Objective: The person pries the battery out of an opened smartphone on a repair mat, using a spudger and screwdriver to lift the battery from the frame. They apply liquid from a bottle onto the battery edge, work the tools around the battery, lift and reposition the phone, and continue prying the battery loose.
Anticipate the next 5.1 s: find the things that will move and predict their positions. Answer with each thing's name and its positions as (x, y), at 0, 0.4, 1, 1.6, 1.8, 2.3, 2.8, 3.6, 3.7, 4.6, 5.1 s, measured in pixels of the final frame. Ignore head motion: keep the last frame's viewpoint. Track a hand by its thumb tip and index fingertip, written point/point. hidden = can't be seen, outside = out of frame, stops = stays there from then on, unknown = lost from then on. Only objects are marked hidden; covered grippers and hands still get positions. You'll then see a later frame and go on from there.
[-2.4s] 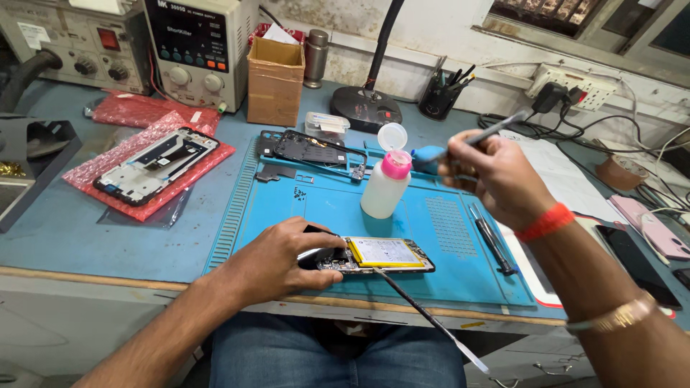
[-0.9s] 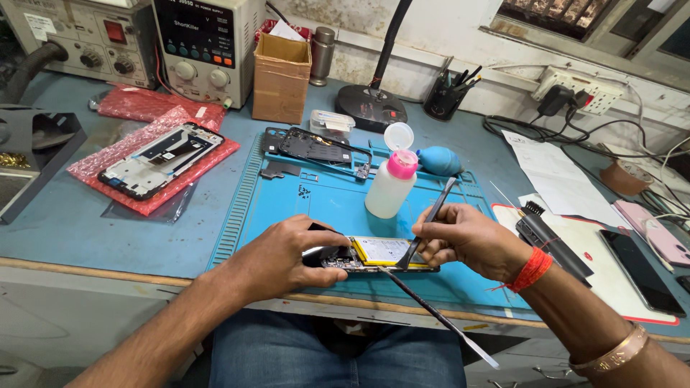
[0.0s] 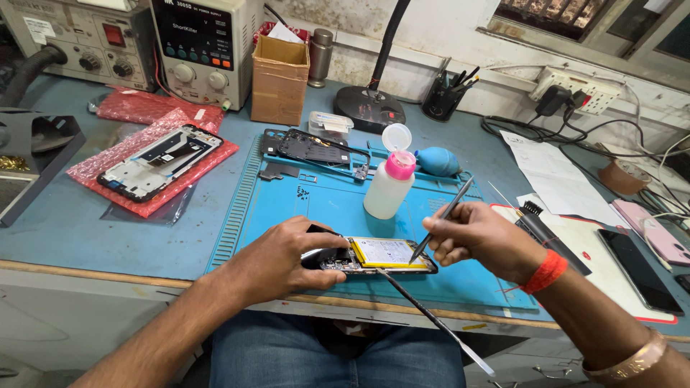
short black flat-blade pry tool: (441, 221) (481, 122) (447, 152) (433, 227) (432, 228) (435, 221) (477, 122) (445, 166) (437, 186) (412, 222) (419, 220)
left hand: (340, 283)/(343, 246) (336, 284)/(341, 246) (338, 285)/(344, 247) (340, 282)/(342, 246) (342, 281)/(342, 247) (343, 283)/(342, 247) (340, 283)/(342, 246) (334, 281)/(340, 246) (333, 281)/(339, 246) (326, 281)/(334, 245) (326, 282)/(332, 248)
right hand: (430, 220)/(431, 233) (463, 125)/(462, 131) (442, 143)/(435, 153) (428, 226)/(427, 229) (425, 227)/(426, 229) (426, 224)/(428, 227) (461, 121)/(460, 127) (440, 160)/(435, 167) (435, 184)/(429, 187) (401, 226)/(403, 227) (407, 226)/(410, 227)

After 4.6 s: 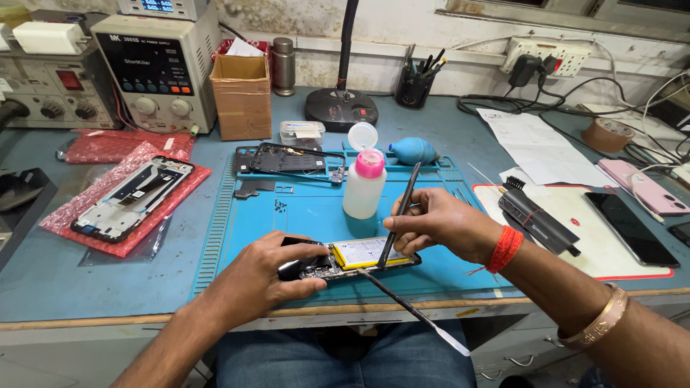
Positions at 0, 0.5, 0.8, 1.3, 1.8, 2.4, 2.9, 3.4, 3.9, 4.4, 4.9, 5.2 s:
short black flat-blade pry tool: (400, 214) (407, 212) (435, 129) (420, 133) (436, 189) (434, 220) (421, 215) (405, 210) (448, 108) (422, 129) (418, 187) (412, 218)
right hand: (389, 221)/(392, 221) (394, 220)/(400, 219) (420, 138)/(423, 140) (407, 134)/(407, 139) (429, 187)/(431, 193) (427, 221)/(429, 223) (409, 220)/(416, 221) (390, 219)/(399, 220) (431, 107)/(433, 113) (410, 130)/(411, 134) (412, 188)/(412, 192) (401, 221)/(406, 221)

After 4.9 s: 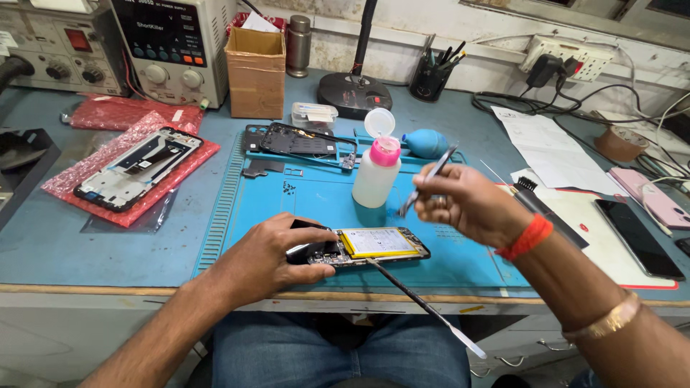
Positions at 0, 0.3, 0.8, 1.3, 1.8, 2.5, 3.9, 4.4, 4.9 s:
short black flat-blade pry tool: (427, 181) (419, 212) (415, 206) (422, 191) (449, 105) (429, 141) (410, 203) (457, 100) (434, 130)
right hand: (421, 181)/(420, 186) (408, 214)/(412, 214) (402, 213)/(407, 215) (410, 197)/(411, 200) (430, 106)/(434, 108) (422, 138)/(419, 145) (396, 213)/(404, 209) (437, 100)/(440, 105) (424, 122)/(421, 134)

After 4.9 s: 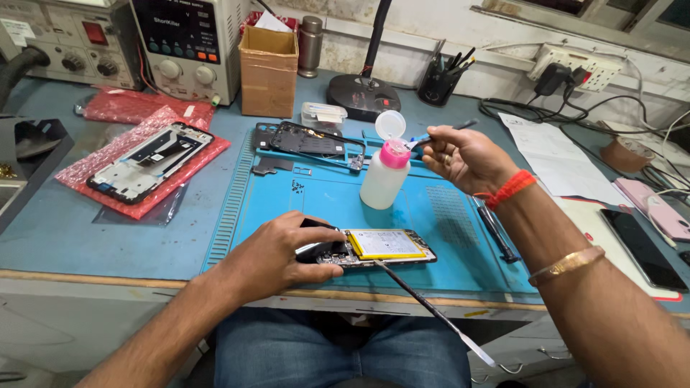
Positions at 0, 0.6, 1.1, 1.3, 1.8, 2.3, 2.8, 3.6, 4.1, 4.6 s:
short black flat-blade pry tool: (441, 135) (424, 209) (420, 210) (415, 207) (458, 122) (448, 124) (444, 127) (426, 211) stops
right hand: (432, 126)/(428, 138) (412, 214)/(415, 217) (409, 218)/(413, 218) (401, 216)/(408, 215) (439, 123)/(437, 128) (433, 123)/(432, 128) (428, 125)/(428, 130) (417, 214)/(418, 220) (407, 219)/(411, 224) (410, 218)/(415, 227)

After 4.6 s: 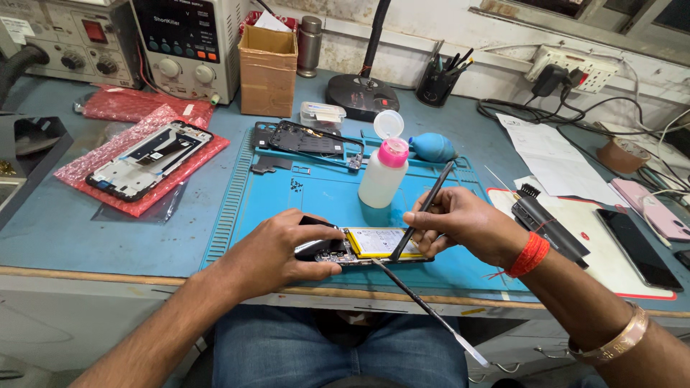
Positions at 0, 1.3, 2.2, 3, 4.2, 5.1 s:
short black flat-blade pry tool: (423, 211) (445, 123) (441, 128) (445, 178) (428, 210) (427, 211)
right hand: (408, 217)/(413, 227) (431, 113)/(429, 129) (426, 120)/(424, 136) (441, 167)/(444, 182) (417, 207)/(424, 225) (415, 208)/(424, 227)

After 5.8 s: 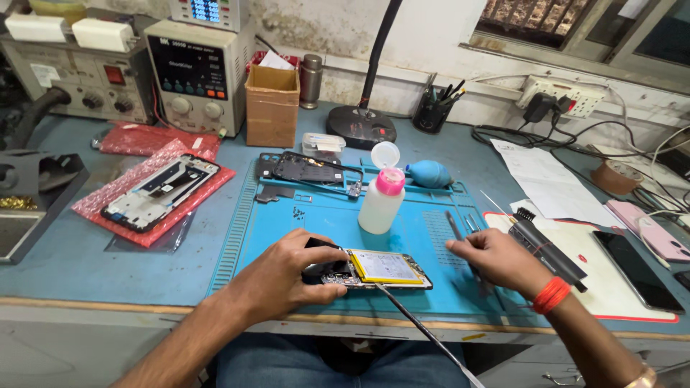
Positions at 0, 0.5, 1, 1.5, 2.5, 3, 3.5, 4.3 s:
opened smartphone with yellow-edged battery: (367, 269) (377, 254) (390, 235) (394, 235) (400, 236) stops
short black flat-blade pry tool: (465, 250) (452, 268) stops
long black spudger with silver tips: (430, 336) (454, 294) (491, 264) (493, 257) (495, 274) (496, 278) (502, 259) (494, 288)
left hand: (343, 296)/(345, 258) (366, 257)/(356, 225) (396, 210)/(357, 153) (403, 210)/(354, 153) (418, 215)/(391, 174) (421, 216)/(390, 174) (421, 215)/(391, 174) (426, 219)/(395, 175)
right hand: (448, 243)/(464, 268) (443, 345)/(451, 256) (463, 257)/(438, 253) (462, 250)/(439, 246) (453, 261)/(445, 249) (452, 263)/(445, 249) (462, 251)/(446, 243) (452, 266)/(444, 254)

